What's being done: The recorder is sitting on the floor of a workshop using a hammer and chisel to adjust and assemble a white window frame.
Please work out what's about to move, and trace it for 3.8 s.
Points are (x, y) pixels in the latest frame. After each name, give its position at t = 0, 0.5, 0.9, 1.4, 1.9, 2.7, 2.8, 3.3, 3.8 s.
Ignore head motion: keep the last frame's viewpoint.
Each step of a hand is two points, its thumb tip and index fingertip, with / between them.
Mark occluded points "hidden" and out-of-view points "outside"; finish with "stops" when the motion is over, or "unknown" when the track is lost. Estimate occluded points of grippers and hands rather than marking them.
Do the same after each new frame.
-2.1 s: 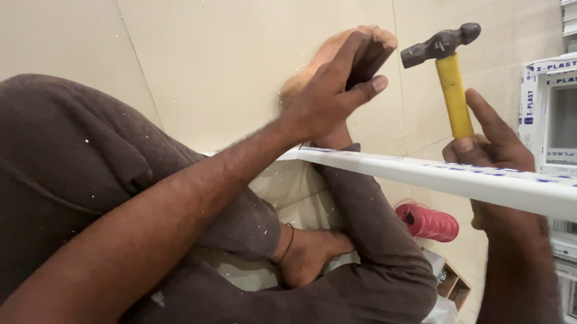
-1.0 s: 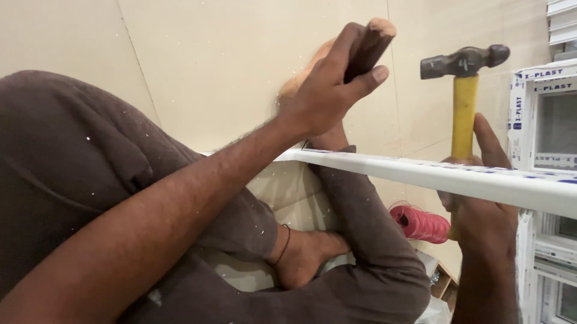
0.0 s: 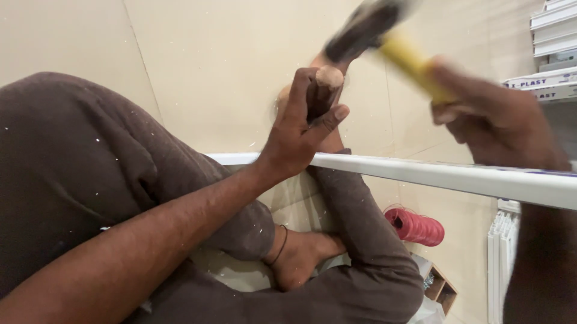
yellow-handled ball-peen hammer: (410, 61) (439, 92) (451, 91) (485, 95) (495, 96) (449, 129) (453, 128) (442, 65) (445, 113)
wooden-handled chisel: (318, 103) (325, 93) (335, 86) (360, 93) (362, 91) (353, 83) (344, 83) (331, 99) (333, 110)
left hand: (344, 110)/(328, 79) (351, 95)/(344, 58) (362, 89)/(361, 53) (394, 97)/(382, 64) (399, 95)/(384, 82) (388, 80)/(371, 54) (379, 79)/(364, 48) (361, 102)/(346, 74) (364, 109)/(354, 71)
right hand: (456, 108)/(459, 60) (457, 133)/(465, 85) (465, 137)/(471, 88) (475, 136)/(495, 91) (480, 135)/(511, 95) (446, 165)/(462, 129) (448, 165)/(465, 127) (481, 118)/(492, 62) (461, 147)/(465, 104)

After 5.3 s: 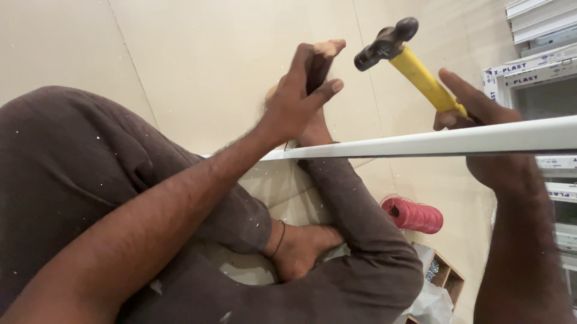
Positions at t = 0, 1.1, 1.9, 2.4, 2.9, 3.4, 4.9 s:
yellow-handled ball-peen hammer: (428, 86) (412, 166) (435, 189) (576, 171) (571, 200) (503, 29) (469, 161)
wooden-handled chisel: (311, 86) (248, 129) (247, 113) outside hidden hidden hidden
white window frame: (388, 147) (388, 147) (388, 147) (309, 202) (196, 316) (175, 218) (236, 164)
left hand: (340, 83)/(330, 51) (278, 142)/(287, 128) (285, 126)/(292, 110) unknown
right hand: (447, 115)/(445, 77) (406, 183)/(419, 158) (396, 200)/(418, 183) (445, 144)/(520, 150) (446, 184)/(543, 180) (422, 15)/(486, 15) (183, 64)/(242, 1)

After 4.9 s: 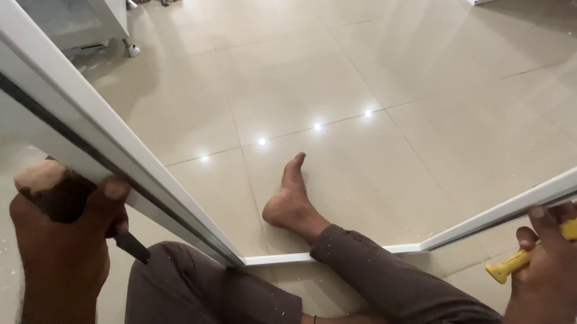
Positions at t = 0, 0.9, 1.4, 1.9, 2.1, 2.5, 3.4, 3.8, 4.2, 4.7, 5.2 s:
yellow-handled ball-peen hammer: (541, 248) (496, 316) outside (431, 280) (412, 280) (404, 273) (382, 264) (381, 265) (377, 264) (462, 322) (383, 309)
wooden-handled chisel: (86, 212) (80, 251) (78, 266) (213, 272) (276, 274) (279, 249) (275, 244) (273, 250) (270, 249) (269, 249) (265, 252)
white window frame: (302, 258) (290, 262) (284, 263) (224, 257) stops
right hand: (272, 196)/(302, 159) (279, 202)/(304, 156) (306, 239)/(337, 203) (400, 285)/(420, 278) (386, 287)/(403, 273) (380, 283)/(396, 271) (366, 276)/(376, 264) (364, 274)/(375, 262) (361, 276)/(372, 263) (339, 234)/(350, 224) outside/(372, 300)

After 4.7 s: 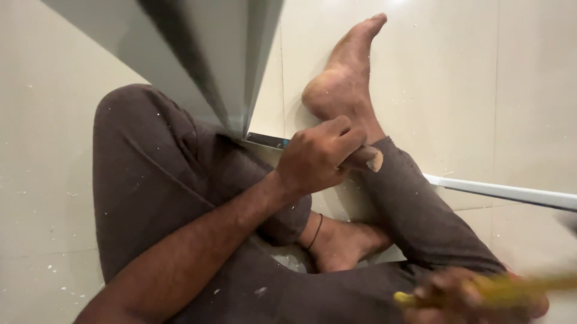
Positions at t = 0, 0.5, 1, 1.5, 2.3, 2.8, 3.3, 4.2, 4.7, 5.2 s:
yellow-handled ball-peen hammer: (505, 288) (454, 270) (418, 229) (525, 309) (408, 209) (412, 202) (425, 209) (443, 240) (455, 243) (379, 241)
wooden-handled chisel: (317, 150) (315, 154) (317, 153) (315, 140) (337, 158) (327, 163) (322, 154) (317, 158) stops
left hand: (365, 155)/(355, 144) (362, 159)/(349, 148) (370, 155)/(350, 148) (360, 144)/(352, 123) (391, 177)/(375, 143) (382, 204)/(374, 173) (367, 174)/(363, 155) (365, 173)/(356, 169) (366, 175)/(359, 162) (367, 170)/(358, 159)
right hand: (392, 151)/(405, 141) (401, 274)/(440, 254) (397, 246)/(432, 220) (499, 299)/(470, 293) (397, 228)/(420, 197) (402, 220)/(420, 193) (414, 226)/(432, 199) (429, 252)/(452, 230) (436, 256)/(465, 235) (377, 265)/(392, 243)

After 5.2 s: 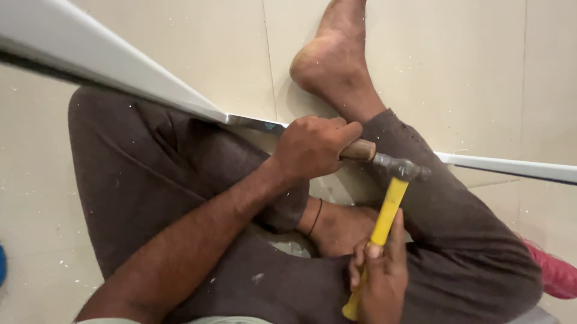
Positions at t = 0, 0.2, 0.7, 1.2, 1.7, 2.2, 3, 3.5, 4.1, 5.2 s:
yellow-handled ball-peen hammer: (384, 223) (391, 219) (396, 219) (415, 222) (463, 202) (400, 180) (449, 221) (369, 218) (387, 202) (228, 53)
wooden-handled chisel: (304, 136) (305, 140) (308, 133) (307, 126) (309, 108) (305, 125) (302, 135) (300, 153) (341, 86) (209, 20)
left hand: (359, 150)/(348, 138) (367, 163)/(348, 151) (357, 146)/(353, 133) (356, 134)/(352, 123) (363, 104)/(353, 99) (362, 125)/(349, 124) (348, 139)/(343, 137) (353, 169)/(341, 167) (367, 112)/(377, 74) (158, 8)/outside
right hand: (381, 248)/(399, 225) (380, 240)/(402, 210) (387, 240)/(411, 209) (403, 236)/(434, 210) (430, 214)/(481, 188) (391, 204)/(411, 169) (427, 240)/(472, 212) (362, 237)/(383, 205) (374, 221)/(389, 194) (212, 78)/(222, 42)

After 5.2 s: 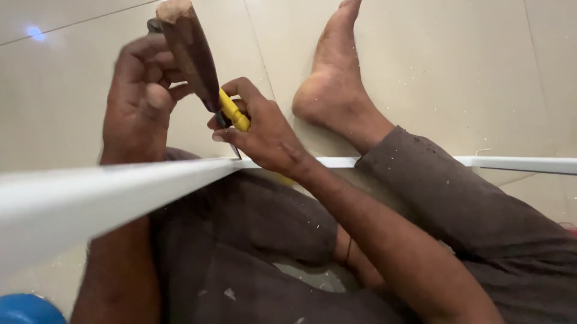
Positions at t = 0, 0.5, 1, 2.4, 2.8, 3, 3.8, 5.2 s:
yellow-handled ball-peen hammer: (227, 106) (215, 91) (337, 71) (206, 113) (376, 114) (416, 169) (422, 152) (402, 108)
wooden-handled chisel: (206, 86) (174, 102) (187, 89) (152, 162) (199, 75) (228, 84) (287, 96) (291, 101)
left hand: (159, 96)/(164, 43) (146, 80)/(171, 71) (136, 43)/(184, 65) (173, 145)/(155, 145) (215, 53)/(200, 51) (250, 67)/(234, 69) (323, 75)/(309, 79) (334, 95)/(324, 82)
right hand: (217, 131)/(220, 98) (220, 132)/(225, 99) (327, 98)/(332, 71) (250, 132)/(200, 71) (390, 158)/(381, 112) (414, 191)/(413, 151) (422, 174)/(427, 134) (402, 121)/(403, 80)

